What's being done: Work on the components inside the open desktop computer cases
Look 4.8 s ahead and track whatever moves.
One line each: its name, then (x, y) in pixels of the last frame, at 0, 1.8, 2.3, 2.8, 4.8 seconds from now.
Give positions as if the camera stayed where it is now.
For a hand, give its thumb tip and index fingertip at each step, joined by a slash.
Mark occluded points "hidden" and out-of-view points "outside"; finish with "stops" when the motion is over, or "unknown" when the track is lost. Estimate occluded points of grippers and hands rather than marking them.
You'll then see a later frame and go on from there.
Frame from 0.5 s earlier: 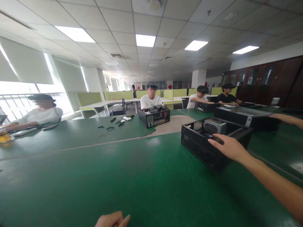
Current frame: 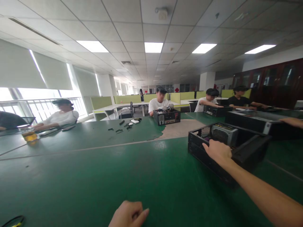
black computer case with dark fan and grey power supply: (227, 150) (191, 200) (197, 204) (194, 207) (177, 122)
right hand: (203, 142)/(210, 146) (199, 206)/(192, 193) (196, 201)/(189, 197) (202, 216)/(198, 204) unknown

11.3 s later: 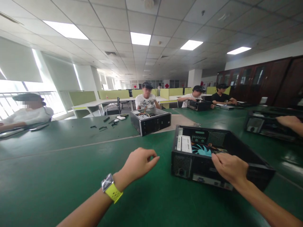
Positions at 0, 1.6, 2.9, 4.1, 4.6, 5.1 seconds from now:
black computer case with teal fan: (218, 159) (182, 190) (182, 190) (185, 185) (128, 138) (123, 126)
black computer case with black cooler and red card: hidden (285, 149) (285, 149) (285, 149) (285, 149) (236, 165)
left hand: (158, 158)/(156, 162) (171, 172)/(174, 168) (174, 172)/(175, 167) outside/(149, 208) (108, 150)/(106, 142) (121, 169)/(122, 160)
right hand: (214, 154)/(218, 163) (188, 173)/(186, 165) (189, 170)/(185, 163) unknown

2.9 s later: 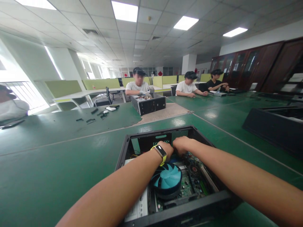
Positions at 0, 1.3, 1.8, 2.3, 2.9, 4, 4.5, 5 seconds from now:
black computer case with teal fan: (175, 177) (179, 174) (118, 130) (111, 118) stops
black computer case with black cooler and red card: (277, 131) (277, 131) (277, 131) (227, 149) (192, 181) (184, 181) (182, 179) (179, 178)
left hand: (168, 160)/(169, 156) outside/(139, 204) (93, 145)/(89, 136) (110, 163)/(110, 154) (146, 138)/(146, 137) (165, 175)/(168, 171) (167, 174)/(169, 167) (167, 176)/(169, 171)

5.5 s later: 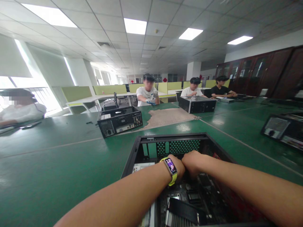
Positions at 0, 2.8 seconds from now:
black computer case with black cooler and red card: (189, 184) (135, 119)
black computer case with perforated panel: (284, 131) (221, 132)
left hand: (177, 184)/(178, 177) (140, 181)/(127, 189)
right hand: (197, 184)/(188, 170) (220, 134)/(217, 134)

